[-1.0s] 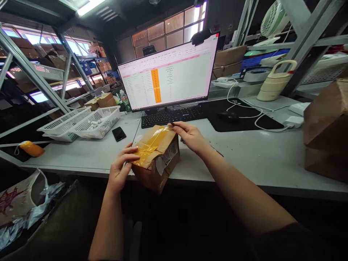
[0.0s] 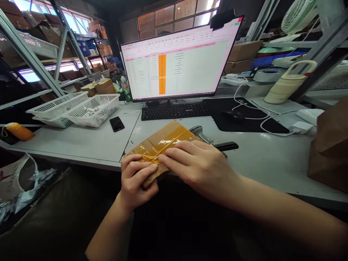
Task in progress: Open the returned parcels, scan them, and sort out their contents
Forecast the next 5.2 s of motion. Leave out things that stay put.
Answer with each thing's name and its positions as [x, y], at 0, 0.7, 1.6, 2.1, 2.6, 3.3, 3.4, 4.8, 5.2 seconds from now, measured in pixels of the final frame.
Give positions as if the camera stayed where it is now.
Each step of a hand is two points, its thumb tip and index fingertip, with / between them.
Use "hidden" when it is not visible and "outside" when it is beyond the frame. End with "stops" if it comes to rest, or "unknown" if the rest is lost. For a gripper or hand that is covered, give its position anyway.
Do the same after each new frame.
cardboard box with yellow tape: [162, 150] [155, 153] [155, 154] [162, 154] [161, 156] [162, 154] [161, 153] hidden hidden
black craft knife: [215, 148] [253, 133] [269, 117] [245, 143] stops
light blue product box: hidden hidden hidden hidden hidden [160, 141] [160, 141] [162, 148] [228, 65]
left hand: [151, 174]/[156, 168] [148, 175]/[154, 168] [149, 176]/[153, 167] [156, 144]/[156, 126] [151, 139]/[157, 133] [141, 128]/[147, 125] [146, 131]/[151, 127] unknown
right hand: [168, 159]/[163, 158] [196, 137]/[188, 140] [219, 120]/[211, 124] [192, 136]/[184, 127] [168, 154]/[163, 138] [179, 174]/[177, 165] [179, 172]/[177, 160] [183, 147]/[159, 128] [249, 79]/[242, 60]

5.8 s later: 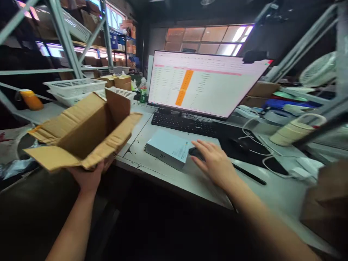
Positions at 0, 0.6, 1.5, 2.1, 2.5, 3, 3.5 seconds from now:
cardboard box with yellow tape: [87, 136] [103, 124] [109, 123] stops
light blue product box: [168, 148] [168, 148] [168, 148] [172, 144] [176, 152] [175, 162] [169, 164]
gray barcode scanner: [200, 156] [230, 153] [236, 162] stops
left hand: [104, 155]/[78, 145] [110, 137]/[84, 127] [147, 156]/[139, 141] [162, 157]/[151, 134] [158, 166]/[151, 146] [160, 164]/[165, 165] [154, 166]/[141, 163]
right hand: [192, 156]/[190, 143] [224, 151]/[216, 140] [192, 142]/[196, 131] [184, 161]/[189, 145] [203, 160]/[198, 148] [198, 185]/[194, 193] [190, 191]/[178, 182]

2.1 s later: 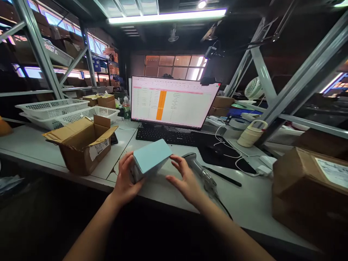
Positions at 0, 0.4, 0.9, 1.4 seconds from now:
light blue product box: [151, 159] [153, 167] [153, 178] [146, 182]
left hand: [143, 174]/[130, 152] [140, 184]/[130, 165] [141, 182]/[145, 182] [133, 186]/[120, 185]
right hand: [164, 175]/[167, 158] [177, 172]/[174, 160] [176, 199]/[173, 208] [168, 207]/[155, 200]

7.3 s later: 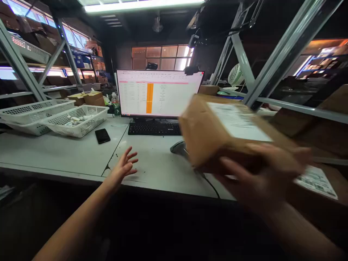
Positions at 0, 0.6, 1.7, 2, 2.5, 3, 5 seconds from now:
gray barcode scanner: [182, 150] [182, 150] [182, 154] [164, 158] [176, 161] [192, 156] [192, 156]
brown cardboard box with clear tape and label: [207, 156] [132, 152] [130, 151] [130, 151] [129, 151] [126, 150] [137, 154]
left hand: [131, 160]/[131, 148] [119, 147]/[120, 142] [125, 164]/[107, 147] [126, 166]/[109, 149] [125, 166]/[107, 150] [126, 168]/[107, 153] [124, 178]/[131, 146]

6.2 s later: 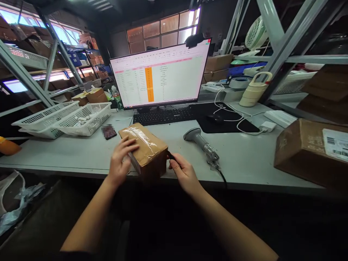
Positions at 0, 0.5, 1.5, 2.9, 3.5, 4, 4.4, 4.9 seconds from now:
black craft knife: [172, 157] [165, 164] [172, 164] [175, 163] [176, 174] [177, 153] [168, 153] [176, 155]
brown cardboard box with clear tape and label: [145, 150] [145, 147] [148, 147] [148, 148] [150, 151] [146, 138] [148, 141] [137, 146]
left hand: [133, 155]/[139, 145] [146, 161]/[148, 147] [152, 160]/[152, 149] [149, 159]/[154, 150] [134, 139]/[133, 129] [131, 154]/[132, 145] [151, 156]/[139, 140] [142, 156]/[139, 146]
right hand: [170, 159]/[163, 152] [172, 169]/[156, 165] [173, 168]/[161, 162] [179, 164]/[164, 157] [173, 175]/[167, 176] [175, 142]/[174, 145] [161, 140]/[159, 141] [162, 158]/[155, 156]

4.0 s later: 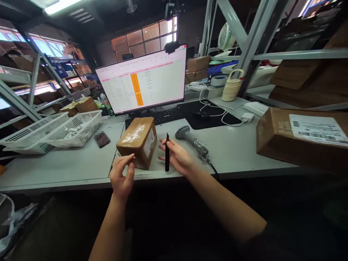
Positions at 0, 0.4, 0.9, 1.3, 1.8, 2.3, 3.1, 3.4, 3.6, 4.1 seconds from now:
black craft knife: [167, 152] [160, 154] [166, 154] [163, 155] [161, 155] [174, 143] [170, 152] [165, 130] [155, 136] [148, 140]
brown cardboard box with clear tape and label: [138, 142] [140, 144] [130, 150] [128, 151] [128, 150] [130, 150] [141, 150] [141, 151] [135, 151] [135, 150]
left hand: [124, 159]/[124, 151] [144, 158]/[131, 144] [136, 159]/[132, 150] [135, 160]/[132, 151] [134, 160]/[132, 151] [135, 159]/[134, 150] [121, 152]/[119, 141] [131, 160]/[128, 153] stops
right hand: [165, 142]/[165, 145] [152, 142]/[151, 144] [154, 159]/[147, 158] [147, 158]/[141, 157] [148, 157]/[142, 156] [158, 145]/[152, 145] [159, 138]/[163, 138] [155, 128]/[153, 126] [138, 144]/[135, 144] [131, 148]/[132, 150]

